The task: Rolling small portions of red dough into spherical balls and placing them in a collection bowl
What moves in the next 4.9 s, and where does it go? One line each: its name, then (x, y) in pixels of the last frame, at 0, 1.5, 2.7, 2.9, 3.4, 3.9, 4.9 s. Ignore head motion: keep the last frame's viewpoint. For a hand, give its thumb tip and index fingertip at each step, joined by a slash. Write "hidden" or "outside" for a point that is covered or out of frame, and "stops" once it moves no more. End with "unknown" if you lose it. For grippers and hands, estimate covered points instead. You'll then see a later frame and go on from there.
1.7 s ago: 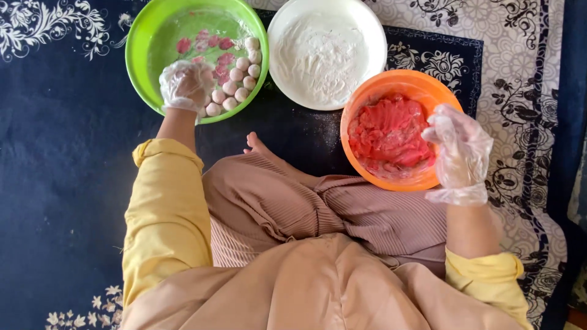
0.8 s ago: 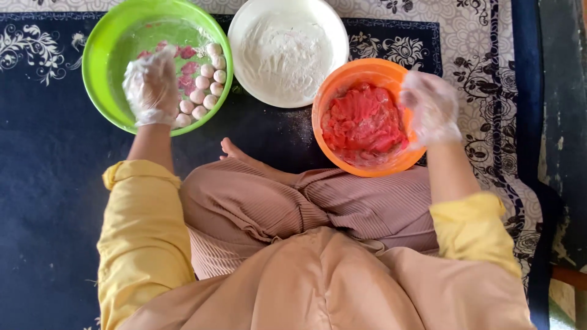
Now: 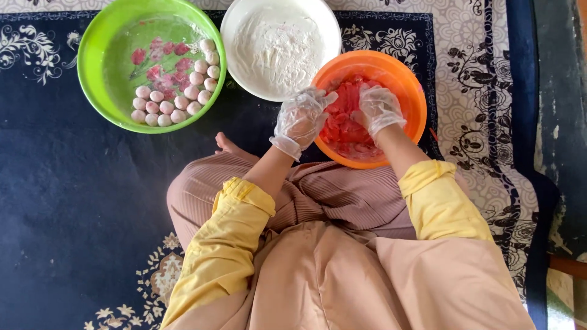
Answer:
small piece of red dough: hidden (368, 99) (326, 98) (322, 98) (320, 99) (308, 89) (325, 90)
left hand: (328, 114)/(332, 93) (334, 105)/(336, 85) (350, 93)/(340, 80) (343, 98)/(337, 90) (333, 103)/(330, 96) (324, 86)/(315, 86) (332, 96)/(331, 93)
right hand: (365, 92)/(366, 86) (356, 94)/(360, 91) (327, 103)/(331, 93) (330, 104)/(329, 93) (330, 110)/(340, 95) (363, 90)/(375, 79) (310, 93)/(313, 85)

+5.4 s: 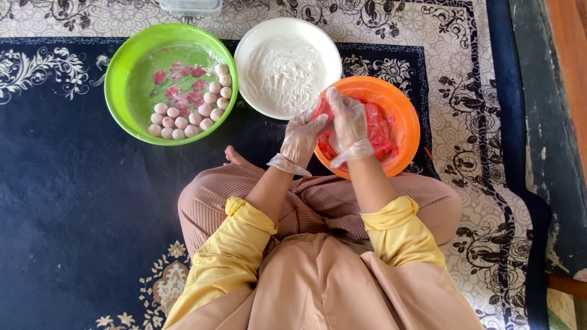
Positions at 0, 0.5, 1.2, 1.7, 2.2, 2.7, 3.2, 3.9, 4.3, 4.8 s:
small piece of red dough: (322, 109) (327, 112) (317, 115) (326, 118) (326, 118) (333, 129) (324, 125) (325, 131) (325, 134) (315, 128)
left hand: (331, 112)/(330, 106) (333, 108)/(334, 109) (305, 103)/(313, 121) (316, 102)/(320, 111) (322, 134)/(317, 124) (324, 130)/(333, 117) (333, 136)/(326, 117) (326, 139)/(322, 119) (324, 139)/(323, 121) (313, 131)/(316, 113)
right hand: (329, 91)/(323, 113) (319, 109)/(324, 117) (333, 108)/(332, 116) (321, 120)/(337, 99) (328, 118)/(334, 121) (348, 110)/(345, 123) (314, 127)/(321, 111) (318, 121)/(323, 112) (321, 104)/(326, 120) (324, 117)/(331, 125)

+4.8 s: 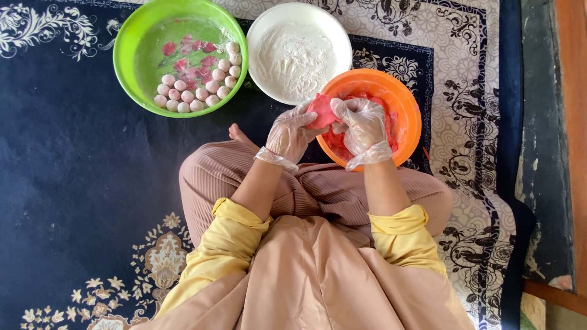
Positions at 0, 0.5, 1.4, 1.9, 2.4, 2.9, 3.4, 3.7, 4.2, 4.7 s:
small piece of red dough: (322, 111) (320, 107) (323, 109) (303, 110) (310, 107) (312, 116) (316, 117) (317, 112) (324, 116) (329, 128)
left hand: (320, 112)/(324, 96) (317, 109)/(317, 93) (324, 119)/(321, 103) (308, 103)/(306, 94) (316, 109)/(315, 98) (308, 103)/(311, 111) (313, 108)/(313, 111) (331, 120)/(322, 119) (324, 118)/(324, 119) (327, 127)/(331, 122)
right hand: (332, 102)/(338, 111) (338, 100)/(338, 98) (320, 99)/(325, 98) (311, 118)/(309, 106) (312, 102)/(314, 106) (320, 110)/(320, 119) (309, 109)/(313, 107) (324, 107)/(325, 112) (349, 94)/(327, 109) (334, 102)/(335, 115)

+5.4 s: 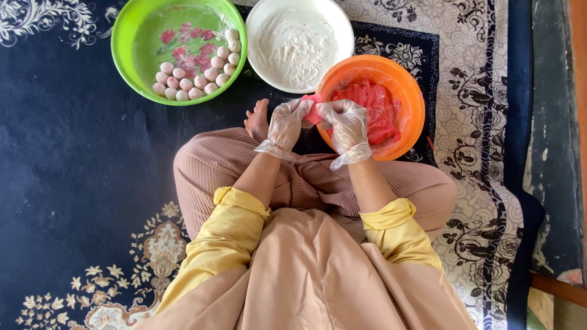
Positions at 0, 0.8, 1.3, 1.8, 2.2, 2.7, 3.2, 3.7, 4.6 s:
small piece of red dough: (313, 110) (319, 103) (318, 102) (324, 104) (322, 107) (328, 106) (343, 81) (349, 72) (347, 57)
left hand: (310, 102)/(313, 104) (315, 100)/(320, 103) (325, 100)/(325, 105) (327, 101)/(324, 110) (326, 99)/(328, 115) (340, 112)/(333, 114) (343, 96)/(339, 92) (355, 88)/(354, 78) (354, 58)/(352, 56)
right hand: (316, 104)/(322, 107) (319, 108)/(321, 103) (322, 96)/(322, 103) (335, 90)/(333, 103) (320, 99)/(328, 92) (331, 85)/(333, 93) (327, 72)/(331, 72) (339, 44)/(345, 51) (352, 67)/(364, 56)

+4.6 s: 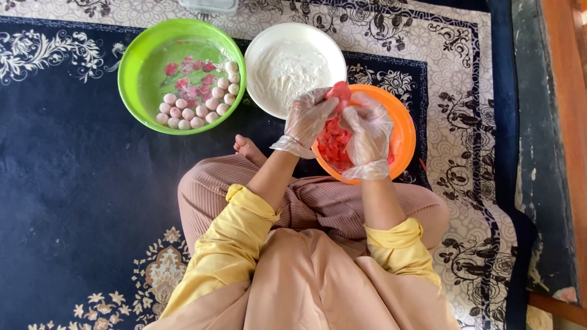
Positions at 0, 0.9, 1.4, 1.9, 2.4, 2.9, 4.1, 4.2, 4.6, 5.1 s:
small piece of red dough: (338, 95) (339, 113) (332, 103) (324, 107) (328, 104) (331, 108) (340, 104) (336, 102) (336, 104) (341, 111)
left hand: (345, 96)/(343, 93) (342, 110)/(341, 116) (338, 104)/(336, 107) (329, 96)/(328, 101) (330, 102)/(333, 113) (330, 112)/(336, 115) (337, 105)/(339, 102) (336, 101)/(337, 97) (344, 107)/(340, 105) (342, 110)/(343, 106)
right hand: (343, 105)/(354, 94) (338, 104)/(345, 103) (336, 105)/(336, 98) (337, 110)/(335, 102) (321, 107)/(319, 126) (339, 111)/(329, 129) (360, 90)/(337, 100) (357, 92)/(340, 90) (334, 103)/(338, 108) (348, 103)/(348, 116)

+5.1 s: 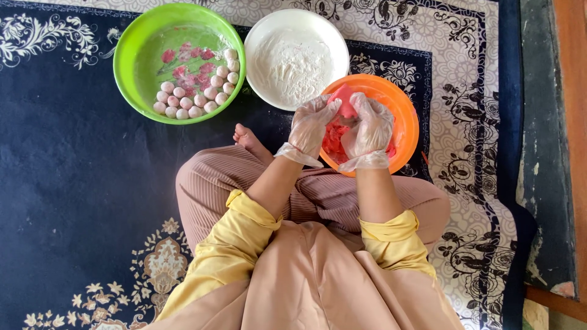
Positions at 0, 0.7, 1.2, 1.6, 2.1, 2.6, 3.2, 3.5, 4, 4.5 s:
small piece of red dough: (345, 101) (339, 108) (343, 114) (337, 111) (337, 120) (328, 103) (321, 104) (316, 100) (323, 102) (326, 106)
left hand: (346, 100)/(347, 96) (341, 98)/(341, 101) (342, 102)/(344, 109) (331, 103)/(332, 111) (334, 111)/(335, 116) (321, 113)/(322, 104) (321, 98)/(320, 102) (313, 94)/(314, 98) (328, 109)/(325, 101) (317, 113)/(318, 109)
right hand: (352, 92)/(351, 106) (349, 97)/(346, 101) (341, 91)/(343, 97) (353, 89)/(349, 105) (326, 88)/(330, 102) (334, 94)/(329, 104) (320, 108)/(324, 117) (338, 97)/(338, 98) (327, 89)/(328, 93) (336, 89)/(335, 95)

